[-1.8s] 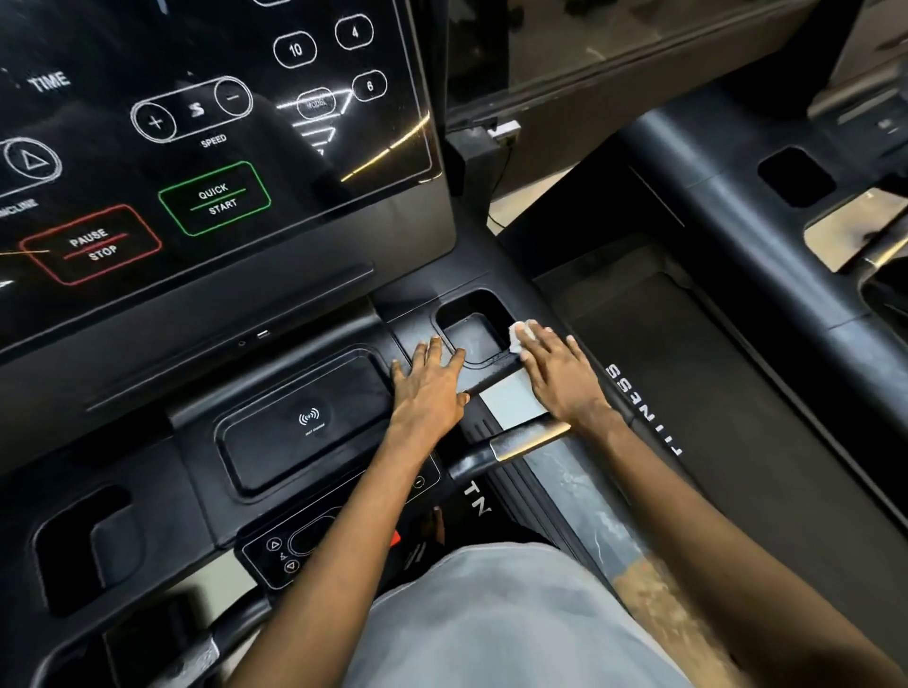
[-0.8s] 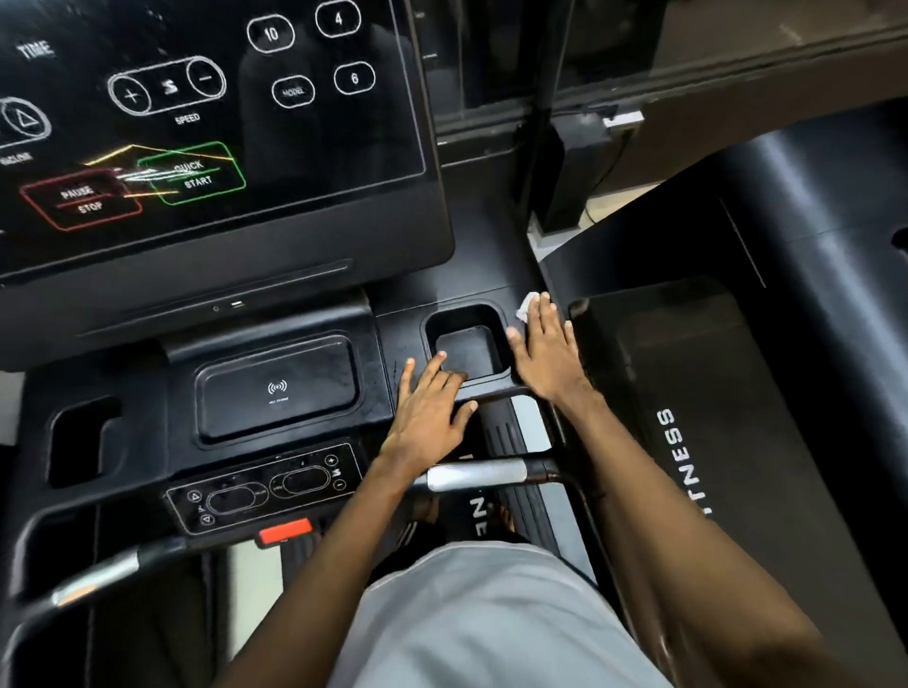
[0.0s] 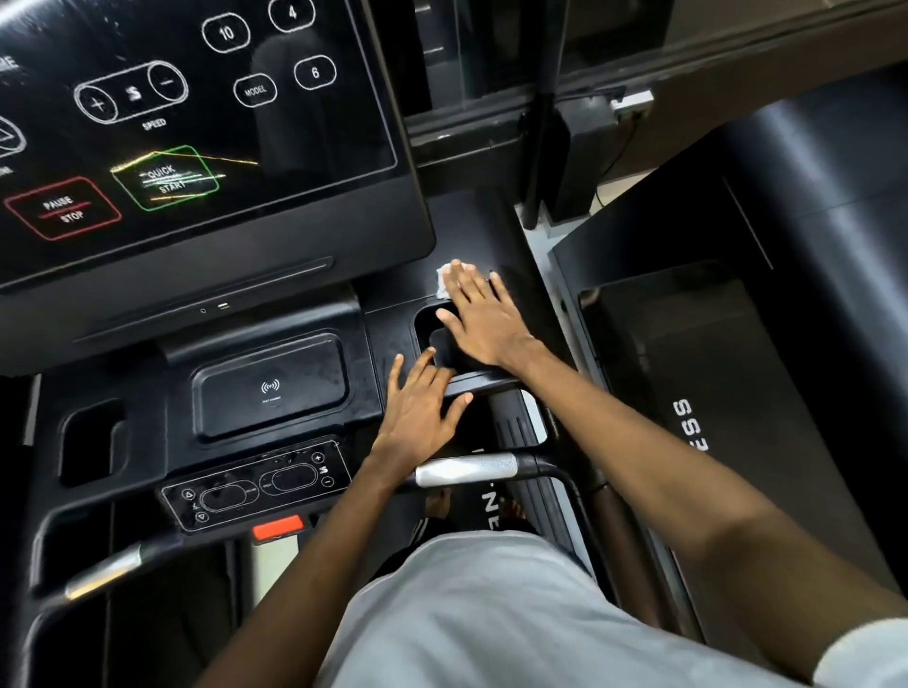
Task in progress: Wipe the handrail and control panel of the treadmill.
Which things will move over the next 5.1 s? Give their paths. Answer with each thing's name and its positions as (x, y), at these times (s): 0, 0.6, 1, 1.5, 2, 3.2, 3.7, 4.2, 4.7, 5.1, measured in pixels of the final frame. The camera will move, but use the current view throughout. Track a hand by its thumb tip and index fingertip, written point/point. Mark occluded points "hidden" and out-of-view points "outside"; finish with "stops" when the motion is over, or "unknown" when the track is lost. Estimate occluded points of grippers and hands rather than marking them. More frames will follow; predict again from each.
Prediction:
small white cleaning wipe: (448, 279) (419, 294) (538, 337) (573, 381) (549, 380) (545, 426) (578, 495) (604, 494) (620, 507) (617, 500)
left hand: (467, 390)/(448, 371) (465, 393)/(451, 365) (465, 391)/(451, 370) (497, 383)/(493, 347) (494, 394)/(511, 337) (485, 397)/(500, 341) (524, 402)/(554, 366) (540, 407)/(580, 378) (540, 407)/(580, 379) (547, 432)/(603, 415)
right hand: (441, 311)/(449, 269) (420, 319)/(422, 283) (534, 363)/(548, 327) (556, 398)/(581, 371) (532, 400)/(561, 374) (546, 438)/(547, 426) (583, 512)/(597, 493) (593, 510)/(622, 495) (583, 496)/(635, 512) (579, 486)/(630, 494)

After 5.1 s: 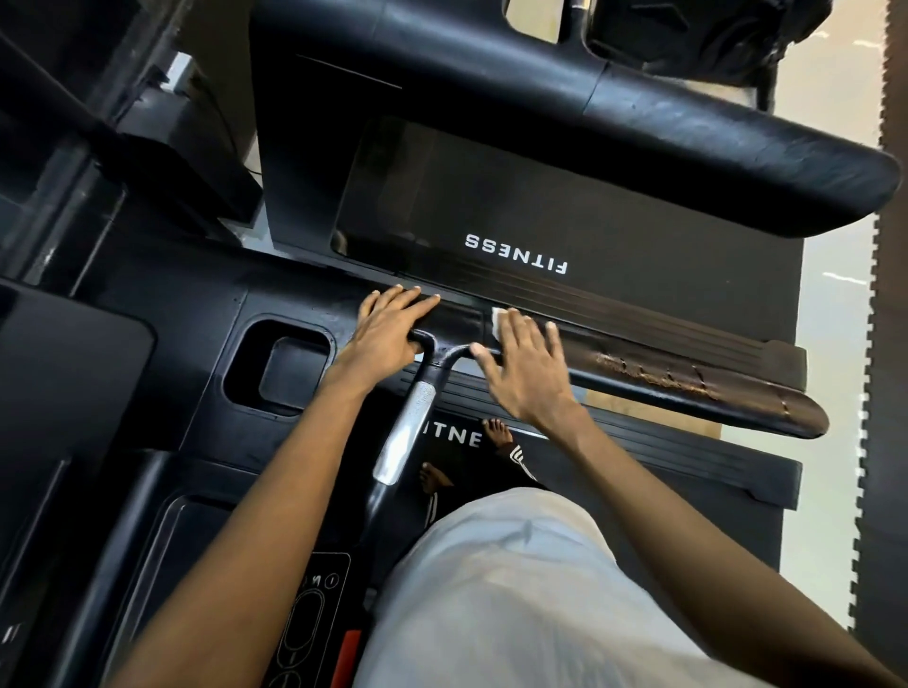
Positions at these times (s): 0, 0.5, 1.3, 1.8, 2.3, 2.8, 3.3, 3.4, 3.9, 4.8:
small white cleaning wipe: (499, 322) (565, 341) (517, 331) (564, 336) (612, 352) (623, 343) (606, 340) (639, 350) (634, 344) (495, 307)
left hand: (419, 344)/(433, 289) (411, 347)/(428, 291) (442, 369)/(415, 359) (478, 371)/(464, 322) (505, 366)/(488, 310) (512, 363)/(489, 313) (509, 364)/(492, 310) (507, 362)/(491, 311) (495, 355)/(475, 309) (500, 350)/(459, 305)
right hand: (473, 343)/(501, 310) (542, 372)/(570, 329) (517, 370)/(519, 320) (546, 362)/(561, 324) (593, 379)/(614, 345) (598, 364)/(621, 336) (591, 352)/(612, 337) (615, 362)/(639, 348) (615, 356)/(641, 344) (504, 299)/(489, 310)

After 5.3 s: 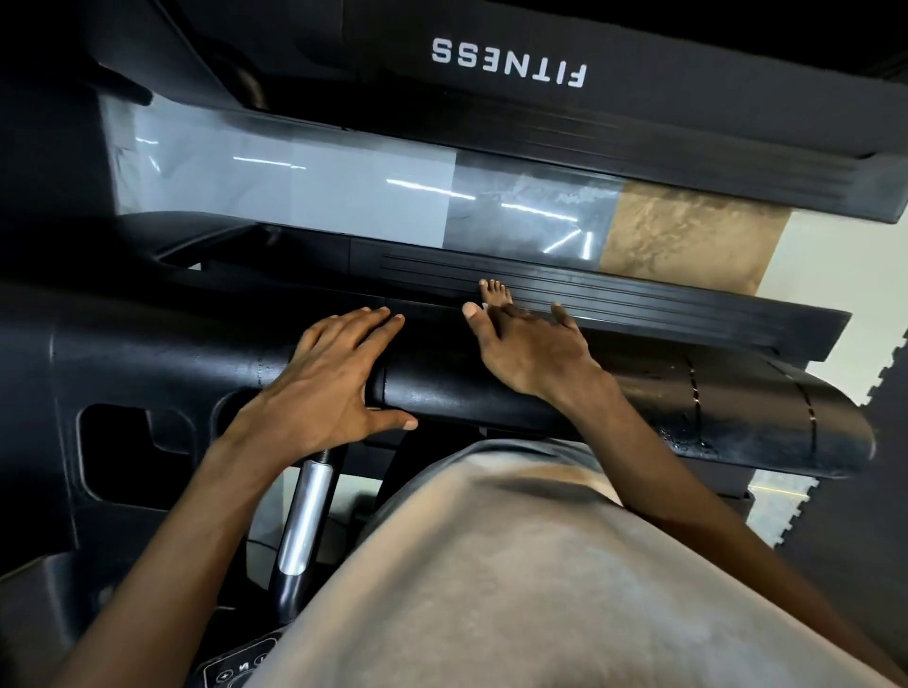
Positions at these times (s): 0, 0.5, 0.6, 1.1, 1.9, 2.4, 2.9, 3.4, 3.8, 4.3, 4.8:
small white cleaning wipe: hidden hidden hidden hidden (671, 406) (629, 422) (720, 432) hidden hidden hidden (835, 414)
left hand: (416, 422)/(396, 312) (451, 430)/(439, 311) (467, 435)/(455, 315) (490, 440)/(493, 321) (515, 436)/(516, 347) (523, 435)/(517, 350) (538, 442)/(528, 347) (574, 446)/(552, 346) (589, 449)/(569, 341) (592, 449)/(574, 342) (622, 456)/(617, 351)
right hand: (468, 309)/(489, 297) (548, 324)/(552, 317) (522, 329)/(538, 318) (554, 315)/(564, 336) (622, 443)/(674, 396) (575, 468)/(613, 414) (663, 459)/(714, 416) (675, 369)/(669, 343) (665, 327)/(653, 315) (738, 364)/(741, 356) (782, 445)/(816, 399)

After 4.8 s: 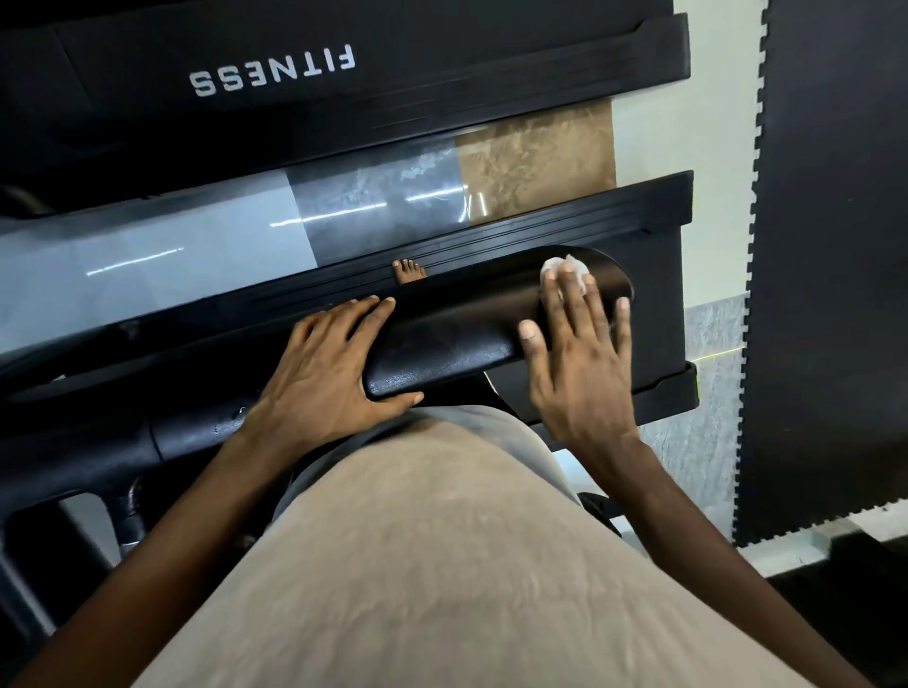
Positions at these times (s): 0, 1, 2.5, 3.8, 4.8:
small white cleaning wipe: (565, 274) hidden (566, 359) (541, 349) (487, 380)
left hand: (419, 397)/(386, 303) (466, 380)/(439, 293) (483, 381)/(476, 303) (420, 419)/(423, 344) (360, 427)/(353, 362)
right hand: (532, 323)/(554, 267) (496, 256)/(512, 264) (571, 374)/(572, 339) (535, 353)/(538, 347) (484, 380)/(486, 379)

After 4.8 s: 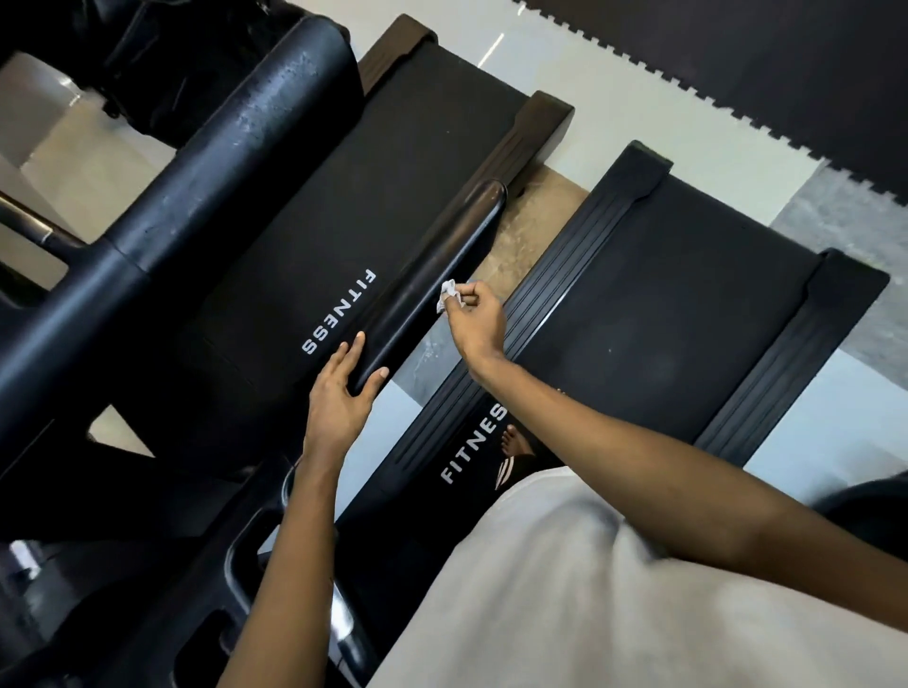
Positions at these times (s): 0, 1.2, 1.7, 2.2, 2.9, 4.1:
small white cleaning wipe: (448, 294) (419, 335) hidden hidden (382, 403) (315, 477)
left hand: (386, 370)/(360, 333) (365, 404)/(321, 393) (365, 424)/(311, 416) (342, 529)/(282, 542) (343, 553)/(283, 558) (336, 559)/(311, 580)
right hand: (446, 294)/(449, 294) (463, 312)/(423, 331) unknown

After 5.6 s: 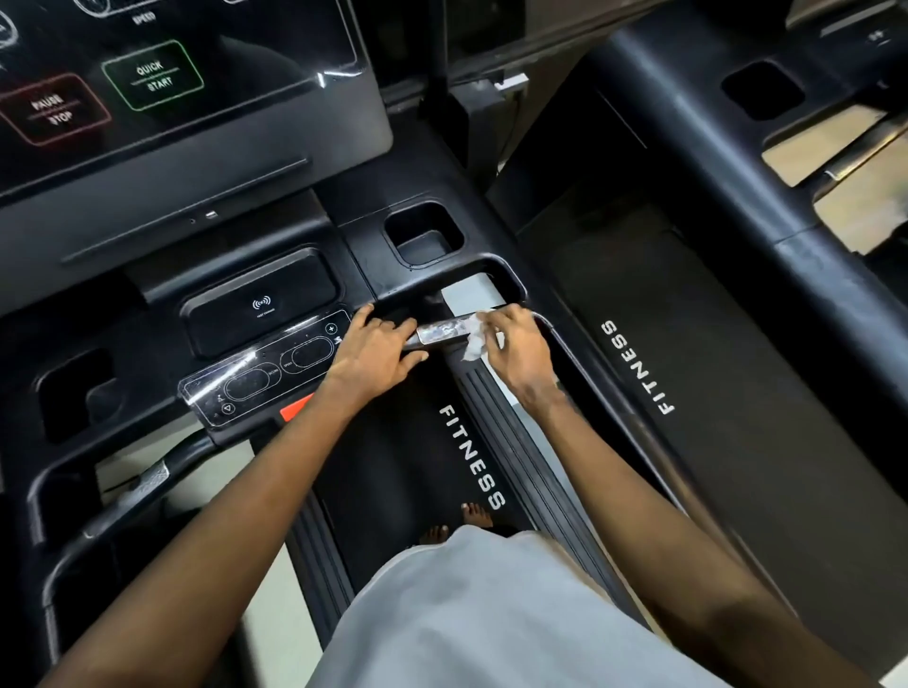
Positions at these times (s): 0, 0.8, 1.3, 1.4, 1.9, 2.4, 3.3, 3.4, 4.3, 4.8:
small white cleaning wipe: (475, 339) (500, 321) (492, 337) (495, 339) (491, 332) (486, 335) (426, 347) (427, 351) (417, 358) (409, 351)
left hand: (424, 351)/(410, 321) (418, 353)/(387, 336) (416, 354)/(392, 330) (416, 352)/(392, 328) (414, 352)/(394, 325) (416, 352)/(397, 322) (375, 377)/(351, 291) (377, 377)/(353, 294) (356, 389)/(310, 295) (345, 386)/(294, 306)
right hand: (490, 328)/(484, 316) (511, 322)/(505, 301) (494, 322)/(489, 311) (503, 329)/(500, 321) (504, 314)/(498, 303) (495, 320)/(489, 312) (439, 338)/(431, 324) (440, 342)/(435, 336) (404, 373)/(407, 361) (425, 348)/(419, 341)

